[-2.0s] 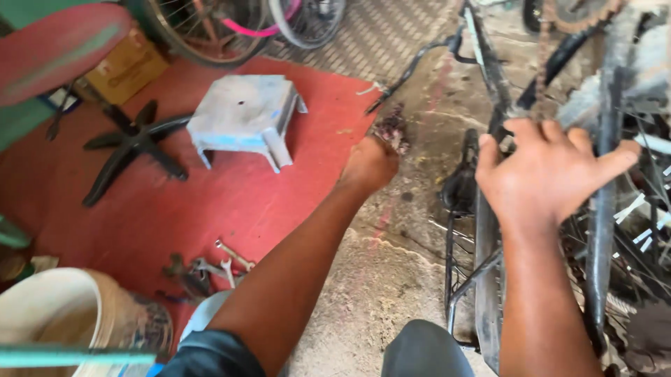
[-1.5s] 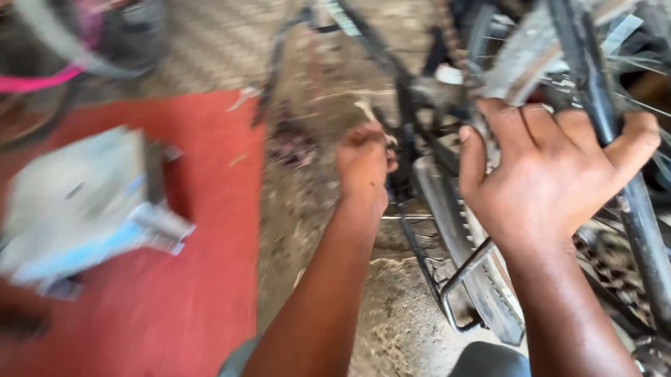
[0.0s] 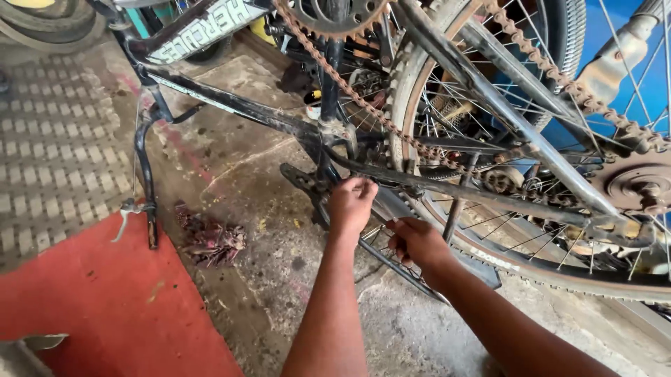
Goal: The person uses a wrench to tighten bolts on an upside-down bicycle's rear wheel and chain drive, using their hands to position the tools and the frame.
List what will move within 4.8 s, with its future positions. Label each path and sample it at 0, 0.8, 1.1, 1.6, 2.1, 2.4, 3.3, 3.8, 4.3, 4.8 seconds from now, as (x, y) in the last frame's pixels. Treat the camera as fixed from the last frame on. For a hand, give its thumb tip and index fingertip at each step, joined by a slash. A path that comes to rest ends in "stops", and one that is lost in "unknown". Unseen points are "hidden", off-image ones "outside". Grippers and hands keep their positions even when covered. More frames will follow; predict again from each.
small silver wrench: (379, 218) (371, 218) (370, 230) (373, 229) (378, 231) (369, 202) (360, 188) (357, 186) (372, 181) (357, 185)
left hand: (371, 186)/(365, 185) (342, 174)/(337, 170) (357, 180)/(356, 181) (346, 176)/(344, 175) (351, 177)/(352, 185) (324, 158)/(328, 181) (353, 159)/(342, 148) (354, 156)/(342, 145) (356, 155)/(343, 144) (359, 158)/(347, 147)
right hand: (398, 223)/(385, 228) (381, 232)/(370, 236) (377, 239)/(366, 246) (383, 241)/(372, 248) (390, 244)/(377, 250) (381, 218)/(372, 219) (364, 198)/(354, 200) (358, 194)/(352, 195) (382, 187)/(369, 188) (338, 190)/(338, 186)

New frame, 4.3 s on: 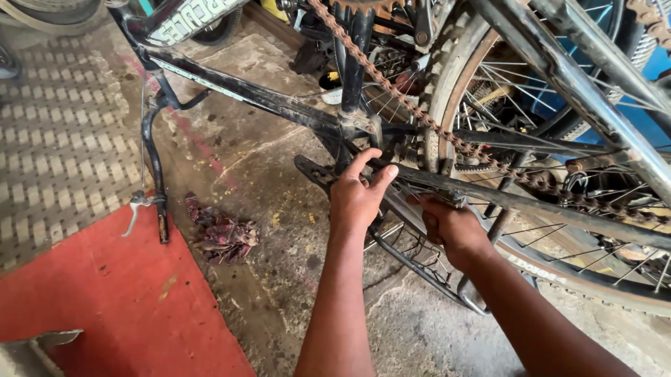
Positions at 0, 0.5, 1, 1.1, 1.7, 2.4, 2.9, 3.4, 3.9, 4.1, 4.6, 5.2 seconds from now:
small silver wrench: (413, 194) (396, 198) (413, 203) (414, 203) (410, 198) (375, 228) (405, 201) (397, 217) (410, 207) (401, 204) (399, 212) (413, 204)
right hand: (426, 201)/(410, 201) (375, 205)/(374, 200) (420, 216)/(407, 218) (426, 212)/(409, 216) (430, 208)/(416, 212) (367, 238)/(364, 231) (414, 212)/(397, 217) (394, 228)/(385, 235) (422, 216)/(409, 226) (406, 218)/(396, 224) (404, 229)/(398, 228) (425, 214)/(415, 224)

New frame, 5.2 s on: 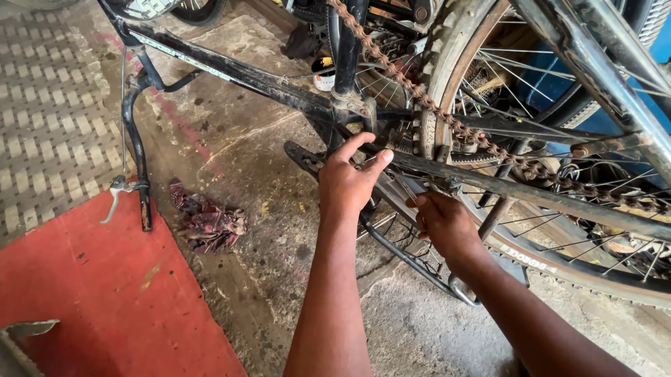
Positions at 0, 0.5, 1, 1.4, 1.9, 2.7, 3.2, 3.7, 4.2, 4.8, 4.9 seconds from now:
small silver wrench: (407, 190) (376, 197) (406, 186) (384, 185) (406, 187) (400, 184) (391, 194) (400, 184) (385, 193) (408, 185) (408, 184)
right hand: (419, 200)/(408, 209) (366, 211)/(362, 219) (419, 194)/(405, 202) (380, 200)/(371, 202) (413, 199)/(402, 204) (408, 194)/(398, 202) (393, 208)/(382, 209) (412, 197)/(398, 197) (382, 207)/(373, 212) (423, 194)/(409, 203) (421, 194)/(405, 203)

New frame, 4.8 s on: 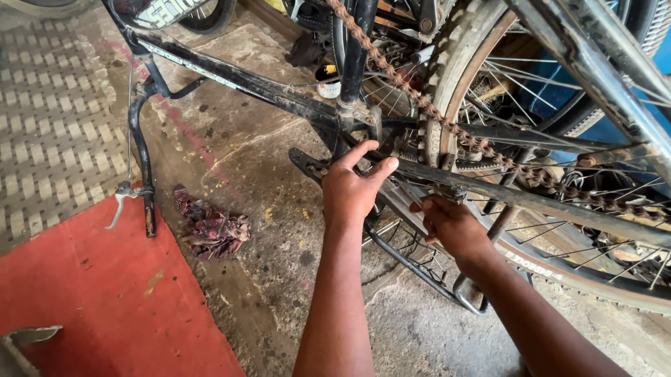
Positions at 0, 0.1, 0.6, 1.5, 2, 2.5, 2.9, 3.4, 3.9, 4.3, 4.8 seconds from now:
small silver wrench: (412, 195) (412, 194) (380, 231) (443, 135) (453, 127) (421, 204) (458, 308) (480, 351) stops
bicycle rear wheel with knobby tire: (640, 126) (640, 126) (640, 126) (640, 126) (640, 126) (640, 126) (640, 126) (640, 126) (640, 126) (640, 126) outside
rusty bicycle chain: (474, 141) (474, 141) (474, 141) (474, 141) (474, 141) (474, 141) (474, 141) (474, 141) (474, 141) (551, 69) (650, 129)
left hand: (397, 160)/(377, 144) (395, 162)/(376, 148) (389, 162)/(368, 145) (351, 180)/(372, 189) (363, 189)/(371, 184) (343, 167)/(341, 166) (421, 170)/(399, 146) (433, 175)/(386, 149) (514, 157)/(489, 153) unknown
right hand: (428, 204)/(413, 213) (425, 204)/(409, 212) (369, 249)/(373, 259) (454, 158)/(464, 170) (462, 159)/(465, 160) (437, 226)/(437, 219) (459, 326)/(459, 321) (560, 333)/(563, 327) outside outside outside

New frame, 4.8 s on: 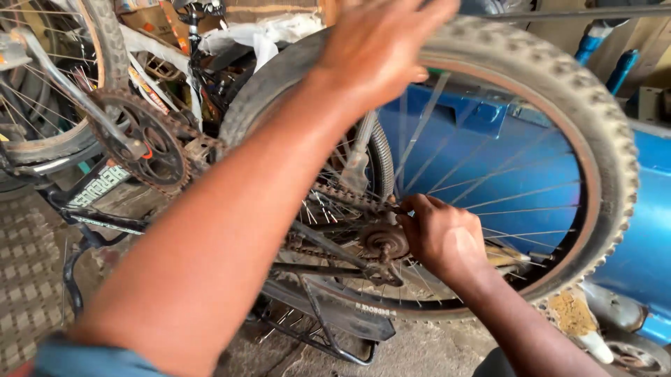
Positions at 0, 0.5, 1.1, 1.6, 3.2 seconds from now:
bicycle rear wheel with knobby tire: (390, 215) (388, 201) (384, 204) (373, 204) (611, 254)
rusty bicycle chain: (330, 193) (295, 164) (288, 183) (285, 221) (215, 232)
left hand: (409, 69)/outside (352, 34)/outside (350, 35)/outside (347, 42)/outside (611, 91)/(618, 28)
right hand: (402, 217)/(408, 207) (430, 206)/(434, 196) (419, 229)/(425, 218) (398, 258)/(406, 254) outside

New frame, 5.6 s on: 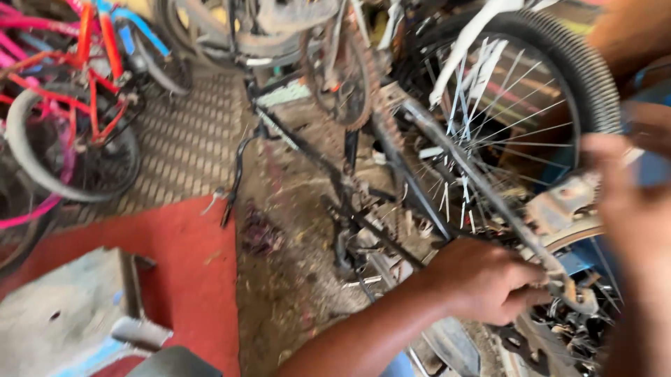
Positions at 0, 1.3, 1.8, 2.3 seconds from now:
left hand: (543, 301)/(541, 284) (242, 345)/(237, 338) (204, 297)/(201, 289) (176, 194)/(180, 164)
right hand: (532, 154)/(561, 134) (370, 323)/(365, 303) (307, 309)/(295, 295) (167, 176)/(156, 168)

